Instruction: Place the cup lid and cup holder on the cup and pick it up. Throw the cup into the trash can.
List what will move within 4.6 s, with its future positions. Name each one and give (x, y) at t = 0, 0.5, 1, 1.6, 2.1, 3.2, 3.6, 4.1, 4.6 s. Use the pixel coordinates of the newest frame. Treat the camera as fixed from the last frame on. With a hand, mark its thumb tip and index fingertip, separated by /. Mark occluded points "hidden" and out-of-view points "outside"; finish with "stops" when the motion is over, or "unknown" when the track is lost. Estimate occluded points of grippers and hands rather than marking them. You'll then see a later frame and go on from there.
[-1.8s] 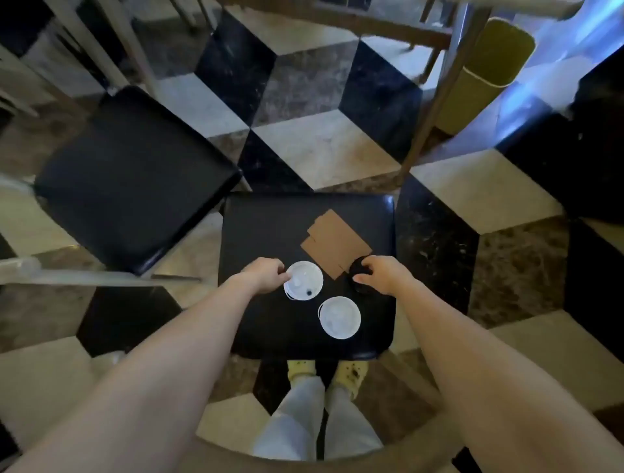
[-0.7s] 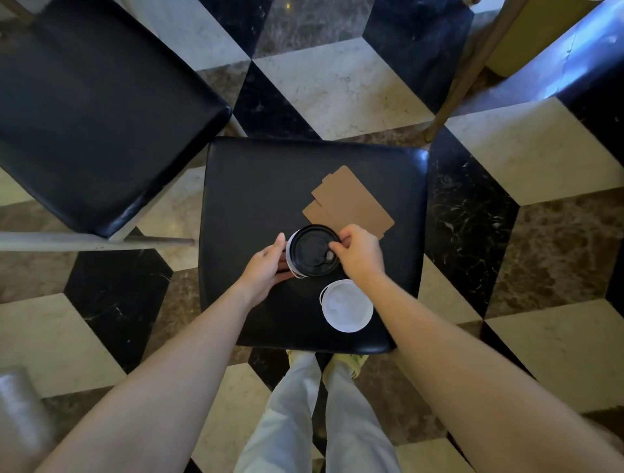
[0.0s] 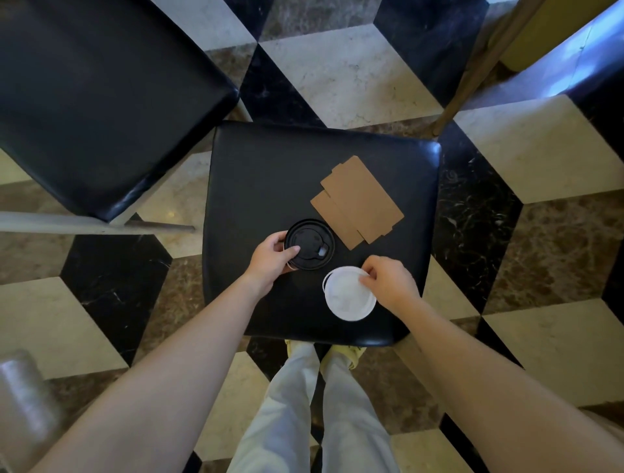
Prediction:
white cup lid: (350, 294) (312, 246) (307, 246) (327, 239) (422, 196) outside outside outside outside
brown cardboard cup sleeves: (357, 202) (357, 202) (349, 200) (358, 230) (493, 219) outside outside outside outside
left hand: (296, 247)/(295, 235) (292, 230)/(301, 229) (304, 241)/(298, 230) (330, 234)/(325, 222) (466, 213)/(421, 193) outside outside outside outside
right hand: (363, 273)/(364, 272) (329, 240)/(335, 235) (362, 198)/(392, 173) (365, 219)/(368, 214) (511, 190)/(492, 183) outside outside outside outside

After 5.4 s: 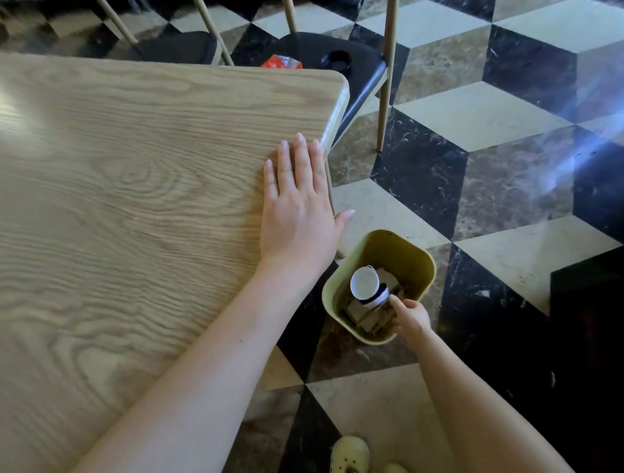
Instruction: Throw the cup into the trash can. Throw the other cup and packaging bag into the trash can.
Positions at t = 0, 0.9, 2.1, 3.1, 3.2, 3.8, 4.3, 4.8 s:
white cup lid: hidden (320, 91) (320, 91) (320, 91) (320, 91) (320, 91) (317, 89) (305, 74)
black cup lid: (338, 61) (338, 61) (338, 61) (338, 61) (338, 61) (338, 61) (321, 69) (317, 76)
left hand: (352, 202)/(308, 134) (371, 218)/(324, 158) (513, 54)/(479, 92) (359, 21)/(371, 37) (346, 31)/(357, 48) (318, 97)/(312, 113) (321, 101)/(319, 113) (311, 76)/(310, 83)
right hand: (388, 296)/(403, 304) (466, 327)/(466, 300) (569, 69)/(557, 83) outside outside/(350, 3) (331, 57)/(323, 61) (311, 60)/(307, 66) (310, 71)/(306, 73)

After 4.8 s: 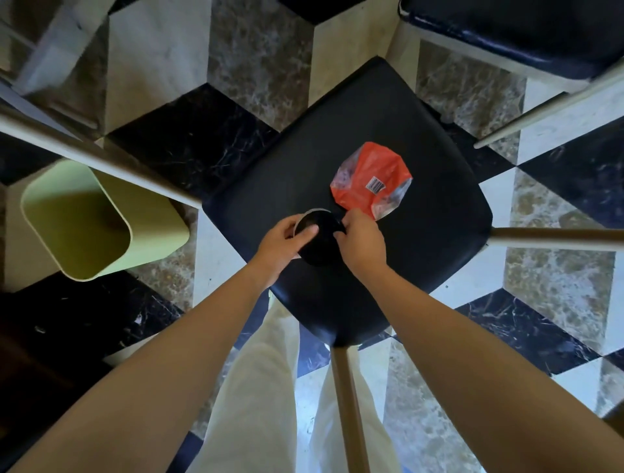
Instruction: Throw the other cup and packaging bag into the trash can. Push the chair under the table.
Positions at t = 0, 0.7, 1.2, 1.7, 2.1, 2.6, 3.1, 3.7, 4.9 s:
black cup lid: (320, 237) (316, 204) (304, 206) (261, 238) (60, 339) outside (15, 258) hidden hidden
red packaging bag: (371, 180) (355, 191) (324, 189) (292, 210) (160, 270) (41, 256) (109, 235) (127, 222) (127, 222)
left hand: (313, 226)/(313, 222) (308, 199)/(308, 183) (298, 194)/(297, 164) (250, 230)/(256, 214) (52, 340)/(60, 316) outside outside/(5, 275) outside outside/(130, 429)
right hand: (339, 230)/(345, 223) (367, 188)/(368, 186) (309, 195)/(316, 193) (265, 227)/(266, 221) (50, 326)/(57, 321) outside outside outside outside/(216, 449)

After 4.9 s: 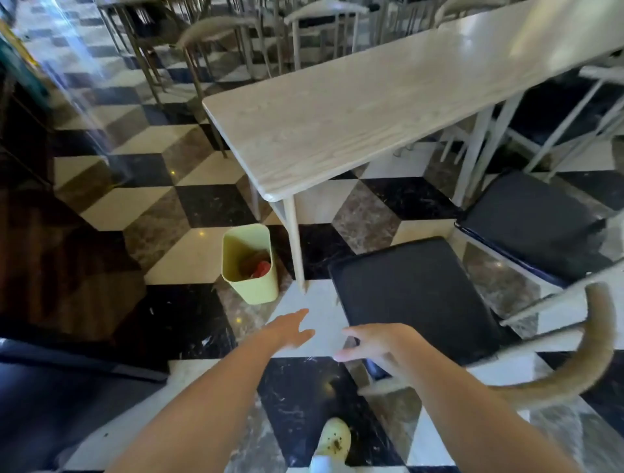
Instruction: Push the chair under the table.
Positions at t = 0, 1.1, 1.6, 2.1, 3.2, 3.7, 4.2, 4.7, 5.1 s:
wooden chair with black seat: (419, 302) (402, 297) (400, 298) (398, 296) (353, 229) (344, 218) (347, 221) (345, 213) (349, 214)
left hand: (313, 329)/(305, 308) (521, 411)/(495, 386) (511, 407)/(490, 386) (473, 395)/(456, 381) (386, 244)/(376, 239) (384, 214)/(373, 210) (382, 217)/(372, 212) (398, 215)/(374, 198) (466, 277)/(440, 266)
right hand: (333, 358)/(341, 330) (564, 408)/(522, 380) (598, 381)/(568, 354) (583, 365)/(553, 339) (457, 218)/(442, 213) (441, 185)/(424, 180) (438, 188)/(424, 185) (442, 195)/(436, 170) (501, 262)/(487, 236)

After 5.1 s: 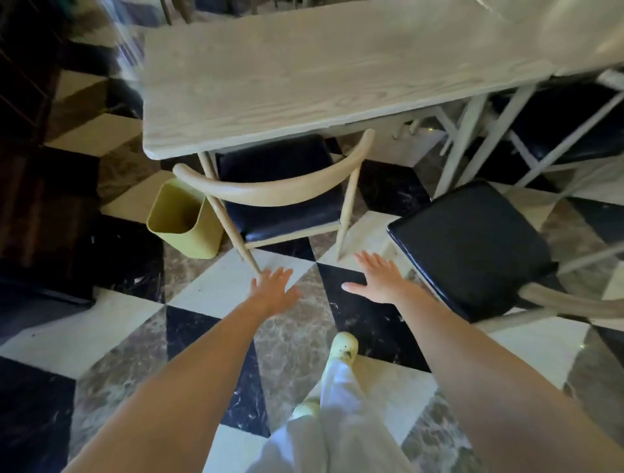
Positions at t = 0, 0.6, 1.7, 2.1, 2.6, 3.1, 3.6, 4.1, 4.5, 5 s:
wooden chair with black seat: (473, 249) (473, 249) (473, 249) (464, 249) (459, 248) (437, 224) (406, 180) (396, 171) (394, 173) (390, 171)
left hand: (297, 289)/(289, 270) (456, 390)/(435, 377) outside outside outside/(612, 302) (612, 264)/(569, 255) (513, 186)/(488, 182) (476, 151)/(459, 151) (473, 150)/(457, 150) (471, 152)/(455, 138)
right hand: (342, 283)/(354, 251) (507, 418)/(500, 392) outside outside outside outside (555, 174)/(548, 165) (518, 146)/(517, 136) stops

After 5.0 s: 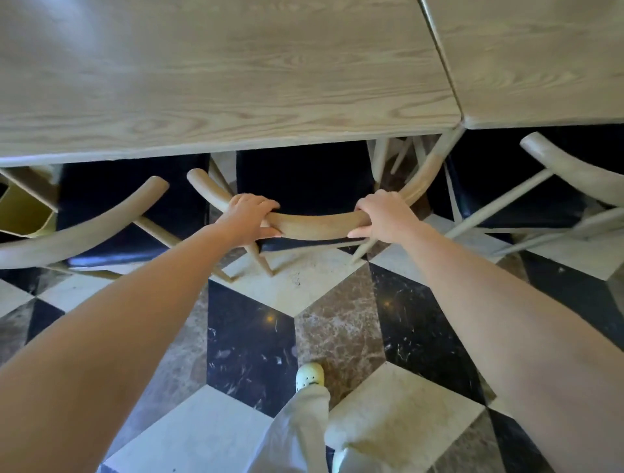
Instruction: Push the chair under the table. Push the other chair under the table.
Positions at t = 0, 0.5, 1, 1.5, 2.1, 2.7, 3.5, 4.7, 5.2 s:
left hand: (280, 231)/(278, 203) (269, 373)/(261, 331) outside outside outside outside outside outside outside
right hand: (346, 230)/(360, 210) (327, 361)/(336, 317) outside outside outside outside outside outside outside

